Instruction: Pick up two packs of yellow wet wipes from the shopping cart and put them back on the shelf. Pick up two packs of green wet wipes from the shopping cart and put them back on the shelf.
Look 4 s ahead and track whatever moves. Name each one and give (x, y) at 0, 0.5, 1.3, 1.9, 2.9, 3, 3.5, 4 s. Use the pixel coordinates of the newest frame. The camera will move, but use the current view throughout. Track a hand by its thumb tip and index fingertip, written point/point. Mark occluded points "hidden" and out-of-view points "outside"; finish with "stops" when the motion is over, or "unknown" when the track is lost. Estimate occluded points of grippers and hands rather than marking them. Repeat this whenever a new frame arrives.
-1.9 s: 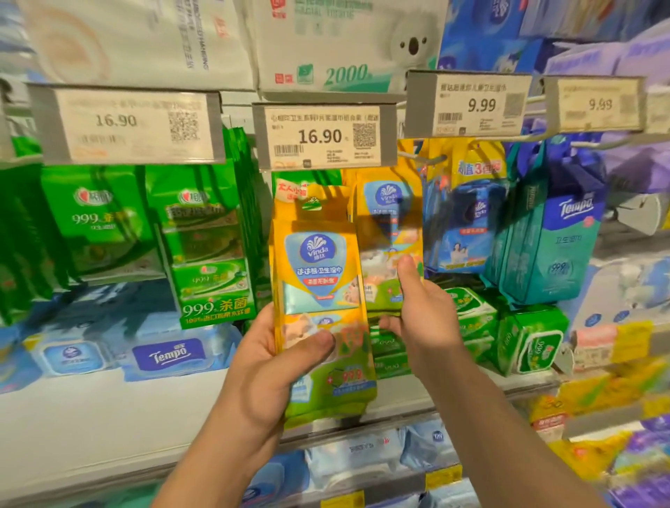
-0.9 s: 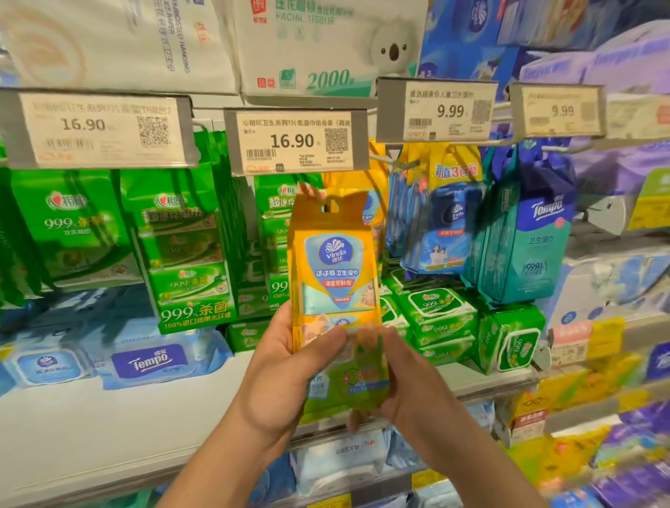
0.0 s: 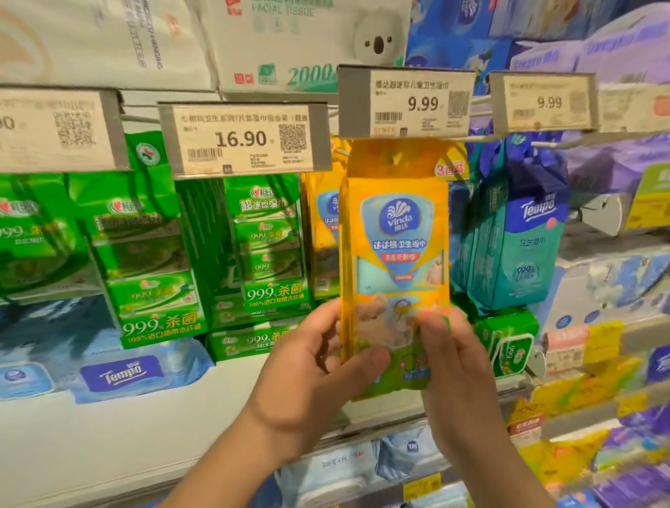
yellow Vinda wet wipes pack: (396, 267) (391, 289) (376, 266) (351, 236) (334, 238) (334, 238) hidden hidden
left hand: (383, 351)/(379, 309) (386, 373)/(375, 325) (371, 341)/(362, 317) (352, 286)/(354, 298) (211, 488)/(167, 423) outside/(34, 502) unknown
right hand: (429, 318)/(398, 310) (402, 340)/(397, 321) (382, 326)/(374, 333) (370, 278)/(356, 294) (252, 462)/(275, 411) (190, 506)/(216, 446) unknown

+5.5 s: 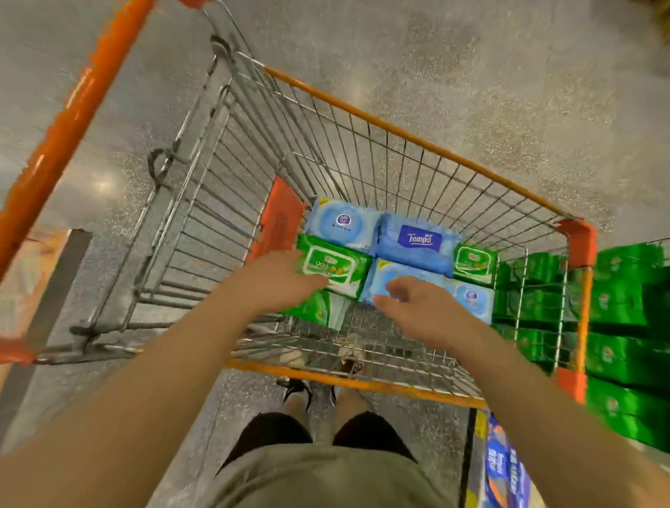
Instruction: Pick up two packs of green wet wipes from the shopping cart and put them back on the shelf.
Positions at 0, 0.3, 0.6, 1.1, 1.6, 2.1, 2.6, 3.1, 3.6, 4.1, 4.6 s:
green 99.9% wet wipes pouch: (318, 308) (318, 308) (315, 306) (310, 310) (316, 316) (356, 253) (476, 127) outside hidden hidden hidden
left hand: (329, 279)/(320, 268) (322, 304)/(313, 302) (299, 303)/(294, 312) (295, 309)/(288, 301) (306, 305)/(290, 319) (364, 246)/(344, 275) (517, 107)/(435, 128) outside unknown
right hand: (371, 296)/(385, 284) (351, 316)/(356, 318) (326, 307)/(344, 312) (312, 298)/(318, 306) (314, 300)/(331, 317) (372, 250)/(365, 260) (562, 142)/(484, 156) outside unknown

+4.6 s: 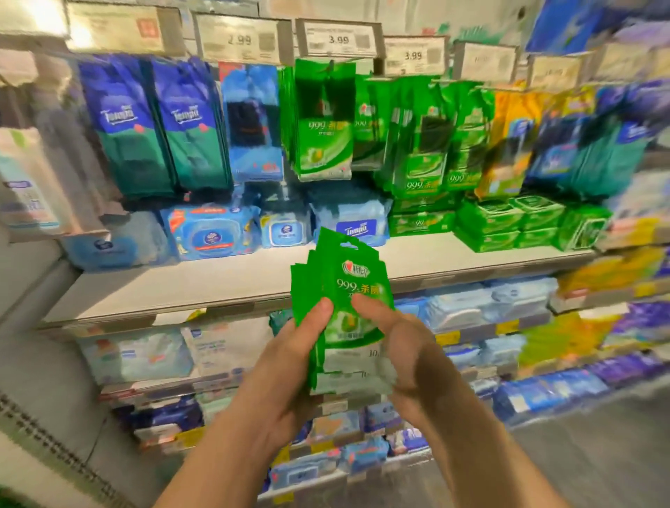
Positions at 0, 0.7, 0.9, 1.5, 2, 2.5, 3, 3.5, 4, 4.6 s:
green 99.9% wet wipes pouch: (354, 309) (377, 223) (399, 207) (410, 132) (391, 141) (378, 132) (373, 128) (373, 128) (373, 128) hidden
green 99.9% wet wipes pouch: hidden (339, 239) (358, 236) (361, 230) (357, 223) (347, 231) (351, 236) (369, 237) (401, 207) (410, 130)
left hand: (335, 305)/(360, 309) (366, 244)/(360, 238) (362, 242)/(357, 234) (369, 237)/(356, 227) (361, 224)/(349, 222) (357, 239)/(342, 227) (352, 238)/(343, 230) (364, 231)/(360, 230) (352, 228)/(344, 223) (352, 226)/(346, 222)
right hand: (348, 306)/(332, 305) (379, 222)/(366, 230) (401, 211)/(388, 214) (413, 123)/(396, 127) (398, 152)/(391, 169) (391, 155)/(382, 183) (384, 188)/(373, 210) (372, 242)/(363, 243) (403, 206)/(400, 224) (424, 118)/(408, 135)

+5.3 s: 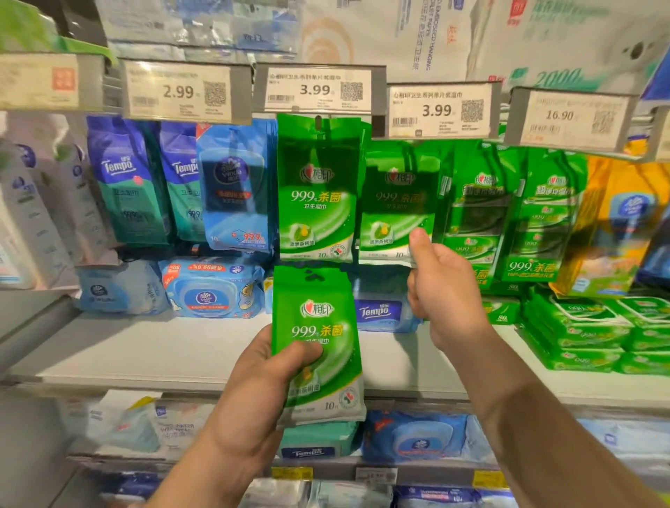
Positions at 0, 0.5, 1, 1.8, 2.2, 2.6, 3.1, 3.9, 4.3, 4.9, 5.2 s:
green 99.9% wet wipes pouch: (317, 344) (329, 359) (385, 363) (433, 226) (428, 220) (406, 208) (407, 192) (407, 192) hidden hidden hidden
green 99.9% wet wipes pouch: hidden hidden (318, 333) (326, 330) (320, 332) (317, 330) (317, 328) (396, 281) (415, 222) (404, 222) (397, 218)
left hand: (334, 362)/(329, 329) (344, 373)/(334, 339) (364, 352)/(349, 330) (348, 356)/(335, 313) (338, 354)/(331, 316) (328, 351)/(328, 314) (311, 324)/(328, 307) (386, 329)/(394, 334) (406, 275)/(411, 287) (405, 257)/(389, 302) (388, 253)/(385, 290)
right hand: (417, 228)/(423, 270) (384, 319)/(379, 357) (381, 361)/(373, 358) (460, 235)/(442, 242) (450, 229)/(438, 245) (420, 231)/(416, 264) (405, 303)/(395, 331) (438, 328)/(424, 342) (454, 271)/(456, 299) (443, 258)/(446, 294) (431, 255)/(430, 287)

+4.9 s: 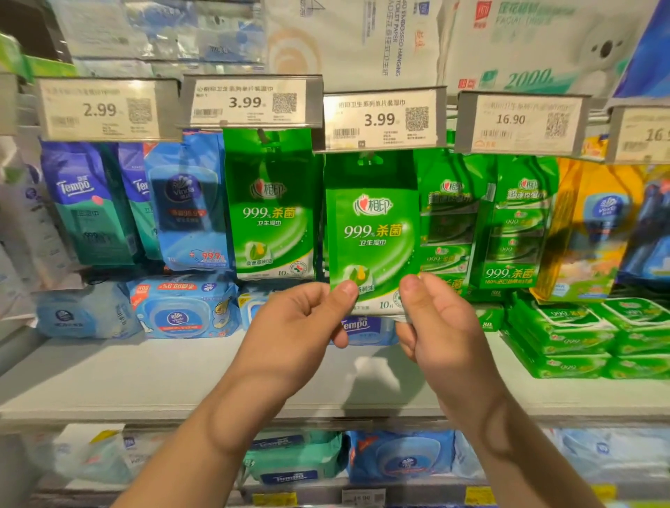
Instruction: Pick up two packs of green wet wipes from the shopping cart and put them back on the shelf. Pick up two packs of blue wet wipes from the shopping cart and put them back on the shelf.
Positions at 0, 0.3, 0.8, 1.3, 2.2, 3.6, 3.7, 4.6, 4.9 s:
green 99.9% wet wipes pouch: (373, 233) (368, 228) (354, 227) (354, 227) hidden hidden hidden hidden hidden
left hand: (360, 275)/(348, 323) (349, 269)/(347, 308) (336, 376)/(302, 350) outside/(78, 490) unknown
right hand: (402, 273)/(405, 312) (394, 269)/(394, 304) (377, 377)/(375, 349) (231, 471)/(236, 417) unknown

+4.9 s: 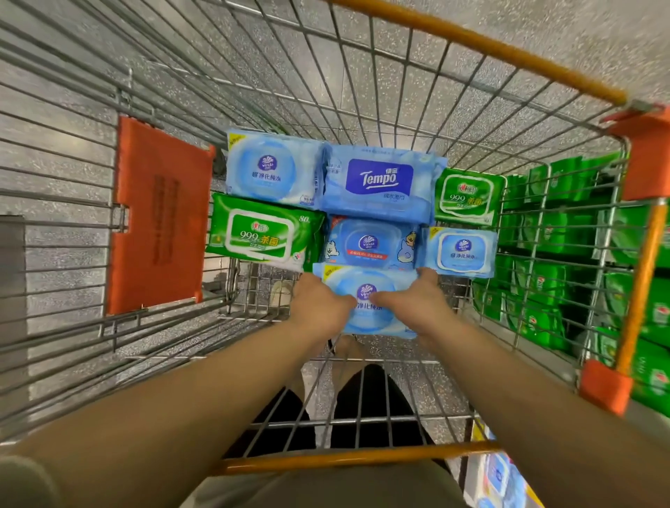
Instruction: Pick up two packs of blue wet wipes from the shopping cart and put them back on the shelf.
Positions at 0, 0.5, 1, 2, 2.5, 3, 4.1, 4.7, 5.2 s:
light blue Vinda wet wipes pack: (366, 300) (280, 219) (250, 165) (256, 164) (259, 159) (274, 103) hidden hidden hidden
light blue Vinda wet wipes pack: (273, 169) (273, 169) hidden hidden hidden (274, 195) hidden hidden hidden
left hand: (359, 298)/(325, 287) (262, 203)/(244, 203) (228, 140)/(215, 152) (220, 107)/(250, 142) (208, 92)/(246, 130) (164, 3)/(249, 56) unknown
right hand: (367, 295)/(414, 271) (297, 211)/(349, 175) (271, 169)/(302, 156) (252, 151)/(290, 151) (260, 145)/(284, 142) (290, 48)/(291, 78) unknown

